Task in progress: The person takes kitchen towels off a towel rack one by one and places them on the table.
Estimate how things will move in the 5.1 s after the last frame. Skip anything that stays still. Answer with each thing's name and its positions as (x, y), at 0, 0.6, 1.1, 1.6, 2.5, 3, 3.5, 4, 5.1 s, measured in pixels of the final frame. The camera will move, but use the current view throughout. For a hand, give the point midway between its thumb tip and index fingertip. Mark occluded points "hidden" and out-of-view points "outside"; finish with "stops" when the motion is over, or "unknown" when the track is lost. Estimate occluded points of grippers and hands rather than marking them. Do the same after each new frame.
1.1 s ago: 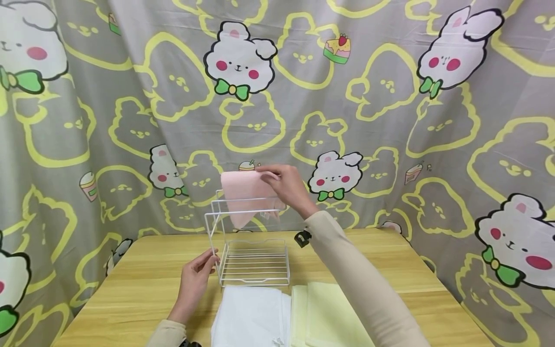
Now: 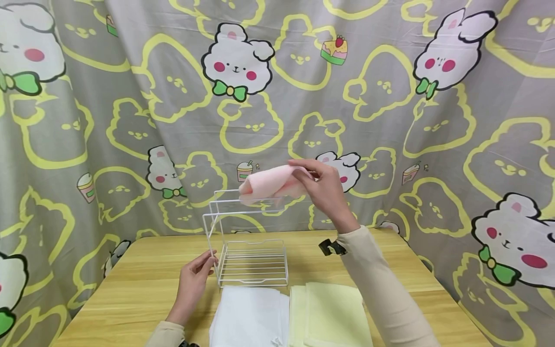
pink kitchen towel: (271, 184) (289, 188) (314, 197) (328, 205) (333, 239) (324, 262) (319, 267) stops
right hand: (290, 168) (311, 166) (332, 175) (349, 180) (348, 207) (333, 228) (325, 231) (321, 233) (322, 240)

